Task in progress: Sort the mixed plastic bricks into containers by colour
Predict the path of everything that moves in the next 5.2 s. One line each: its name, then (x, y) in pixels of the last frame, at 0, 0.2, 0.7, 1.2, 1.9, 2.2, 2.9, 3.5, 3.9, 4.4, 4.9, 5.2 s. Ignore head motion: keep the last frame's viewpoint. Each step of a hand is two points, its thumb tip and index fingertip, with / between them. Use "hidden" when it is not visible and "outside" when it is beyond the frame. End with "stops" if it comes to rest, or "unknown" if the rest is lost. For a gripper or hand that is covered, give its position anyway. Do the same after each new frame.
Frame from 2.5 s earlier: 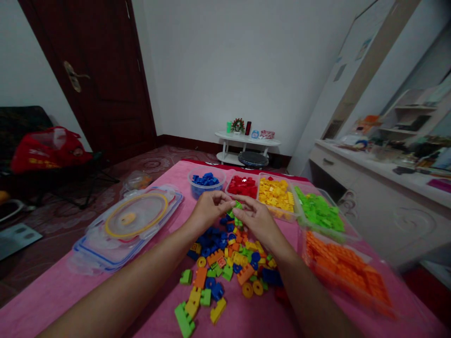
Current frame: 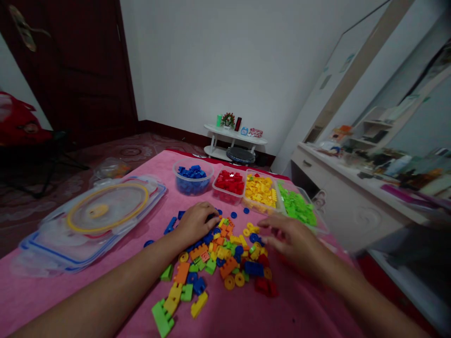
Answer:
long blue brick: (254, 269) (253, 269) (260, 217) (249, 231) hidden hidden hidden hidden hidden hidden hidden hidden
left hand: (219, 219)/(220, 217) (219, 218)/(220, 216) (218, 220)/(219, 219) (222, 218)/(223, 215) (226, 216)/(221, 225) (225, 218)/(226, 226) (226, 219)/(226, 227) (223, 209)/(225, 216) (229, 216)/(229, 222) (225, 215)/(226, 220) (230, 218)/(231, 227) (227, 209)/(231, 216)
right hand: (265, 237)/(257, 226) (264, 292)/(248, 254) (257, 221)/(255, 213) (251, 233)/(251, 227) (250, 177)/(248, 175) (253, 179)/(250, 172) (293, 169)/(295, 167) (239, 212)/(238, 204) (231, 230)/(226, 216) unknown

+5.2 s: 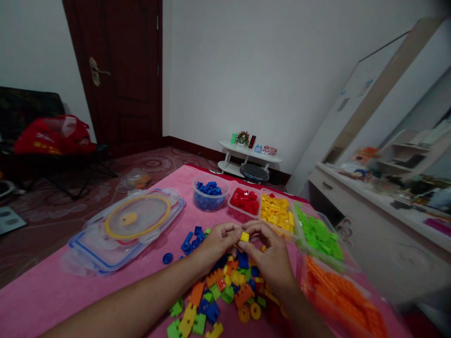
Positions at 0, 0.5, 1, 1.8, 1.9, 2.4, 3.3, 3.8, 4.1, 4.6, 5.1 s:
small yellow brick: (245, 238) (283, 203) hidden hidden hidden hidden hidden hidden hidden hidden hidden
blue plastic brick: (242, 258) (242, 258) (242, 256) (247, 234) (243, 232) (198, 209) (202, 200) (222, 193) hidden hidden hidden
left hand: (245, 230)/(248, 238) (243, 240)/(245, 240) (236, 236)/(240, 240) (249, 232)/(250, 240) (251, 236)/(250, 242) (199, 216)/(200, 212) (206, 208)/(205, 207) (220, 198)/(226, 192) (209, 233)/(215, 233) (207, 236)/(210, 234) (175, 258)/(185, 256)
right hand: (241, 243)/(245, 238) (279, 210)/(282, 204) (243, 265)/(239, 246) (247, 244)/(245, 224) (244, 246)/(243, 222) (234, 255)/(226, 248) (234, 258)/(225, 258) (265, 240)/(258, 235) (270, 256)/(259, 249) (267, 273)/(263, 267) (231, 280)/(223, 274)

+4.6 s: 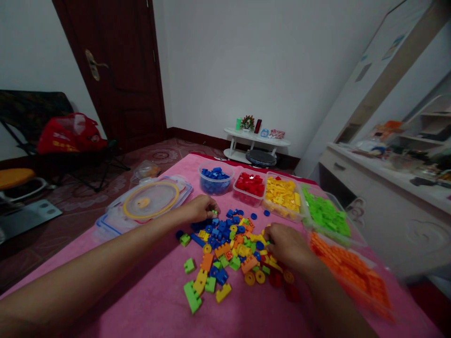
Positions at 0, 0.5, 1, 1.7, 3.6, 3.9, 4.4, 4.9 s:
small green brick: (185, 239) (185, 239) (195, 233) (206, 222) (240, 210) (244, 215) (245, 219) (247, 221)
large green brick: (192, 297) (192, 297) (192, 297) hidden (259, 216) (261, 217) (282, 208) hidden
left hand: (215, 217)/(218, 215) (186, 234)/(195, 232) (194, 235)/(199, 237) (204, 224)/(208, 222) (234, 184)/(248, 200) (237, 190)/(248, 202) (245, 202)/(251, 207) (247, 207)/(252, 209)
right hand: (272, 247)/(269, 242) (237, 251)/(230, 247) (239, 242)/(234, 242) (218, 259)/(213, 259) (262, 213)/(260, 214) (254, 219)/(253, 206) (278, 211)/(274, 198) (307, 187)/(307, 177)

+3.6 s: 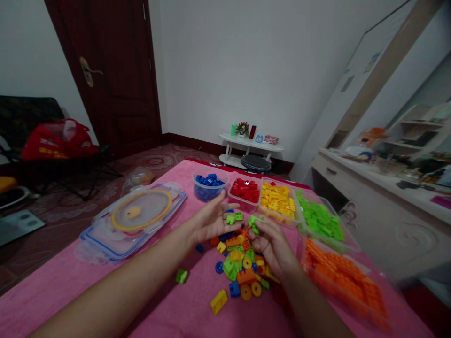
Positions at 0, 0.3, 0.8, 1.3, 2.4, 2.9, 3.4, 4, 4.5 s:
small green brick: (235, 218) (238, 222) (239, 227) (241, 229) hidden hidden hidden hidden hidden
large green brick: (254, 223) (255, 224) (276, 214) hidden hidden hidden hidden hidden hidden
handful of green bricks: hidden hidden hidden hidden hidden hidden (235, 256) (229, 266) (236, 256)
left hand: (228, 191)/(242, 207) (231, 197)/(242, 209) (239, 209)/(245, 215) (242, 214)/(246, 216) (233, 250)/(240, 254) (221, 246)/(228, 248) (225, 256)/(222, 253) (226, 220)/(221, 218) (231, 221)/(227, 220)
right hand: (256, 221)/(254, 221) (248, 227)/(247, 213) (272, 218)/(268, 205) (300, 192)/(300, 183) (258, 250)/(250, 248) (258, 245)/(251, 244) (254, 258)/(251, 263) (234, 264)/(224, 260) (240, 273)/(228, 265)

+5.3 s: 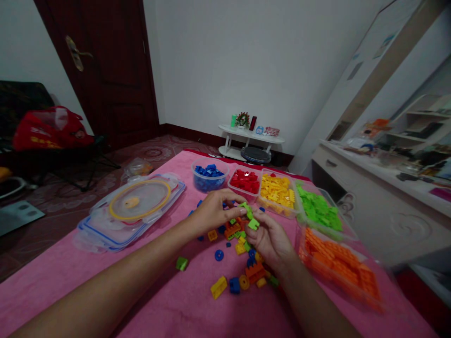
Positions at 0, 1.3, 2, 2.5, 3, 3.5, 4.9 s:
bunch of green bricks: hidden (248, 243) (248, 243) (248, 243) (248, 243) (244, 246) (235, 227)
left hand: (247, 213)/(249, 207) (244, 242)/(249, 221) (230, 231)/(239, 228) (241, 244)/(248, 245) (232, 241)/(241, 241) (235, 242)/(236, 243) (238, 202)/(249, 216)
right hand: (252, 214)/(249, 210) (335, 167)/(317, 174) (263, 231)/(257, 230) (259, 243)/(252, 237) (259, 240)/(250, 237) (250, 250)/(244, 244) (246, 222)/(241, 208)

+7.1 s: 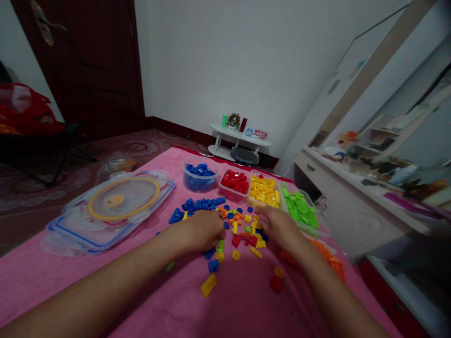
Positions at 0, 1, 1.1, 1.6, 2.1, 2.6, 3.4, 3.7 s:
yellow plastic brick: hidden (230, 226) (233, 221) (267, 187) hidden hidden hidden hidden
red plastic brick: hidden hidden hidden hidden (242, 240) (243, 228) (247, 182) hidden
right hand: (261, 220)/(255, 214) (235, 227)/(227, 226) (235, 224)/(226, 221) (264, 193)/(261, 184) (257, 248)/(253, 240) (246, 234)/(240, 223) (239, 186)/(241, 180) (240, 213)/(239, 214)

